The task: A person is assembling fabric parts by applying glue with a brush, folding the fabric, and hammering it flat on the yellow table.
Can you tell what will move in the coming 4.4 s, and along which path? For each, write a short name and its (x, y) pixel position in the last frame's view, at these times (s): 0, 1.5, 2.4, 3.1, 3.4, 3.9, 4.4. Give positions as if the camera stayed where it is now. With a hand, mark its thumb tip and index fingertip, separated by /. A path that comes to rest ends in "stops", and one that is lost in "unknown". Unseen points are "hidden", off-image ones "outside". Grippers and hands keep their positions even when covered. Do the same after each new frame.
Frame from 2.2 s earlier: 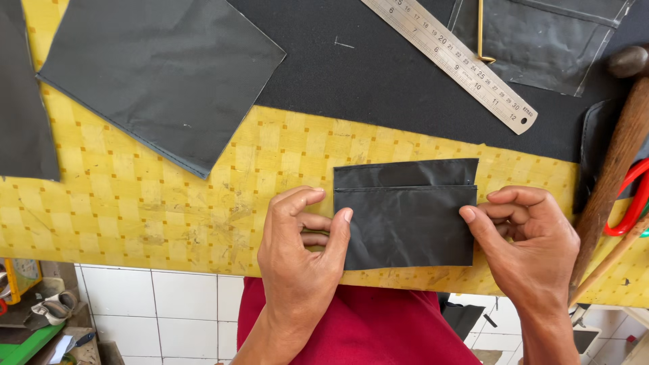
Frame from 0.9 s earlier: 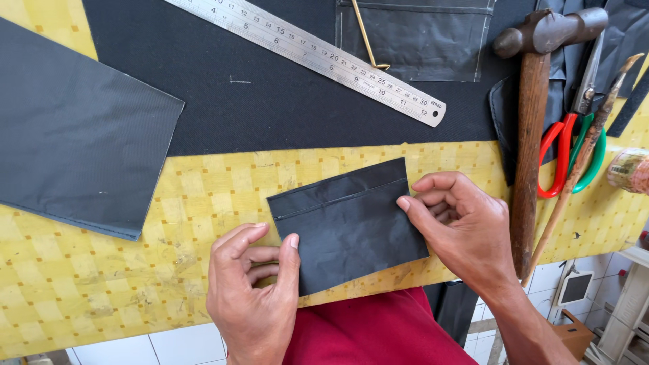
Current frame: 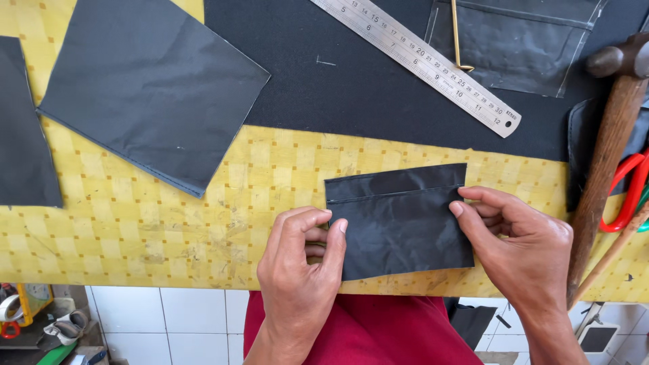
black hemmed fabric pocket piece: (400, 233) (400, 231) (407, 235) (412, 228) (378, 227) (338, 228) (341, 226)
black fabric backing piece: (396, 182) (395, 182) (396, 182) (396, 172) (367, 165) (324, 171) (321, 171)
left hand: (343, 229)/(330, 225) (342, 233)/(343, 223) (351, 234)/(345, 231) (348, 209)/(357, 205) (301, 213)/(292, 193) (293, 180)/(268, 163) (296, 178)/(268, 158)
right hand: (460, 210)/(466, 198) (459, 209)/(464, 197) (460, 209)/(465, 202) (464, 273)/(487, 260) (457, 256)/(473, 241) (341, 215)/(338, 186) (348, 212)/(343, 186)

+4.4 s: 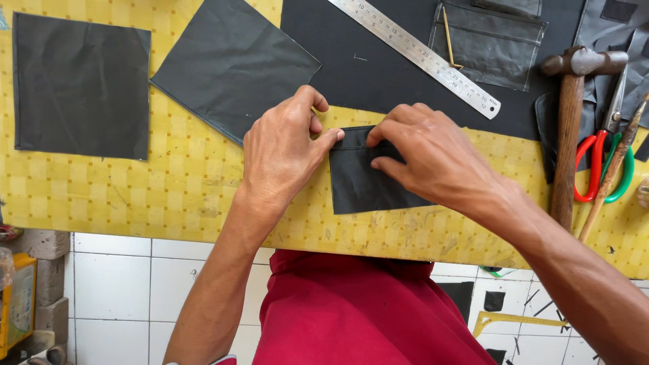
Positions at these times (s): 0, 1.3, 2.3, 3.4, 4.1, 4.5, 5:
black hemmed fabric pocket piece: (373, 180) (404, 195) (402, 195) (419, 199) (491, 285) (431, 201) (420, 197)
black fabric backing piece: (357, 138) (380, 173) stops
left hand: (339, 140)/(321, 121) (372, 166)/(392, 146) (373, 167)/(391, 142) (374, 170)/(393, 141) (444, 247)/(450, 205) (410, 219)/(401, 194) (397, 224)/(377, 249)
right hand: (377, 173)/(374, 150) (436, 187)/(444, 155) (433, 184)/(442, 171) (465, 196)/(484, 197) (556, 247)/(577, 247) (467, 180)/(473, 170) (456, 172)/(462, 174)

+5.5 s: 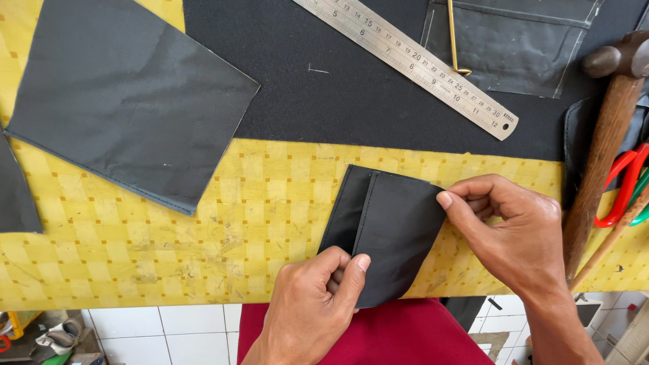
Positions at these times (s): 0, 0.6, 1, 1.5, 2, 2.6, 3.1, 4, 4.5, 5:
black hemmed fabric pocket piece: (396, 235) (393, 235) (392, 236) (391, 235) (391, 234) (379, 241) (373, 239) (366, 233) (366, 233) (363, 237)
left hand: (367, 266)/(349, 297) (364, 263)/(348, 297) (363, 262)/(348, 296) (362, 261)/(347, 293) (364, 262)/(347, 294) (365, 268)/(354, 296) (340, 296)/(322, 287) (267, 318)/(273, 308) (273, 318)/(284, 307) (272, 318)/(284, 306)
right hand: (444, 201)/(452, 206) (442, 199)/(450, 205) (439, 199)/(449, 206) (437, 199)/(446, 201) (438, 198)/(454, 180) (384, 204)/(377, 188) (389, 203)/(378, 184) (321, 288)/(320, 278) (313, 286)/(315, 276) (308, 287)/(305, 282)

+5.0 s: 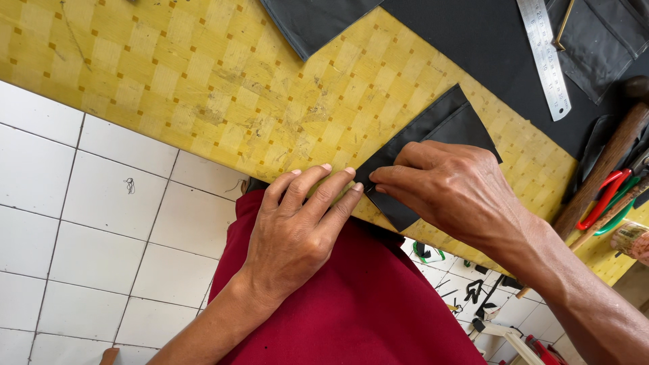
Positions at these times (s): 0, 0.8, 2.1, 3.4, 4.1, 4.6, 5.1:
left hand: (345, 201)/(359, 193) (345, 201)/(358, 193) (344, 195)/(359, 190) (353, 203)/(365, 196) (350, 203)/(365, 196) (351, 204)/(378, 199) (351, 204)/(381, 198)
right hand: (379, 188)/(379, 182) (381, 189)/(377, 190) (374, 233)/(408, 211) (412, 236)/(416, 219) (391, 246)/(412, 219) (365, 207)/(397, 192) (377, 200)/(391, 199)

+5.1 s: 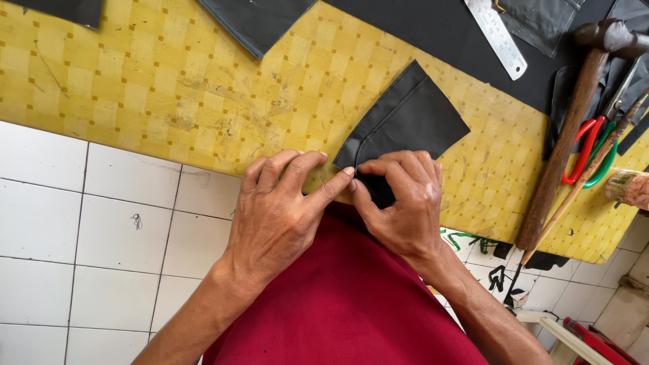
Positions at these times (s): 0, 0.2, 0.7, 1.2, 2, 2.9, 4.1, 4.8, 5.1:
black hemmed fabric pocket piece: (411, 136) (413, 132) (408, 150) (405, 134) (404, 134) (403, 134) (409, 130) (414, 124) (414, 124)
black fabric backing piece: (379, 117) (381, 113) (404, 101) (400, 83) (403, 83) stops
left hand: (324, 187)/(350, 176) (323, 187)/(353, 174) (362, 139)/(367, 130) (354, 111)/(343, 69) (350, 112)/(340, 77) (355, 116)/(340, 76) (340, 130)/(345, 116) (374, 152)/(370, 122) (409, 161)/(409, 126)
right hand: (351, 182)/(363, 179) (365, 177)/(362, 161) (389, 153)/(384, 153) (391, 126)/(379, 120) (385, 116)/(379, 105) (383, 112)/(378, 104) (368, 157)/(358, 135) (538, 134)/(533, 113) (456, 142)/(453, 112)

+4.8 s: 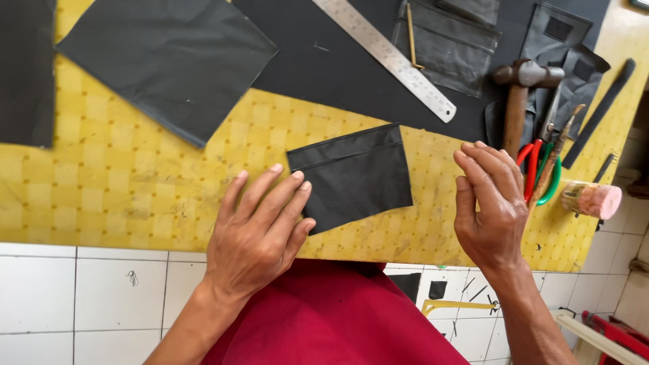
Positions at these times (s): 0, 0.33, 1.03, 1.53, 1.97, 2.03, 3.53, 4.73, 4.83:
black fabric backing piece: (344, 147) (344, 147) (344, 147) (344, 147) (344, 146) (345, 150) (355, 187) (349, 180) (347, 178)
left hand: (313, 222)/(308, 192) (351, 221)/(348, 187) (329, 226)/(313, 201) (335, 249)/(312, 188) (321, 253)/(302, 194) (322, 265)/(304, 202) (348, 254)/(345, 204) (355, 256)/(335, 178) (354, 256)/(334, 177)
right hand: (466, 179)/(459, 161) (398, 191)/(390, 165) (370, 204)/(362, 170) (389, 204)/(388, 164) (389, 217)/(397, 165) (383, 239)/(393, 176) (401, 235)/(398, 213) (395, 239)/(407, 186) (381, 238)/(387, 190)

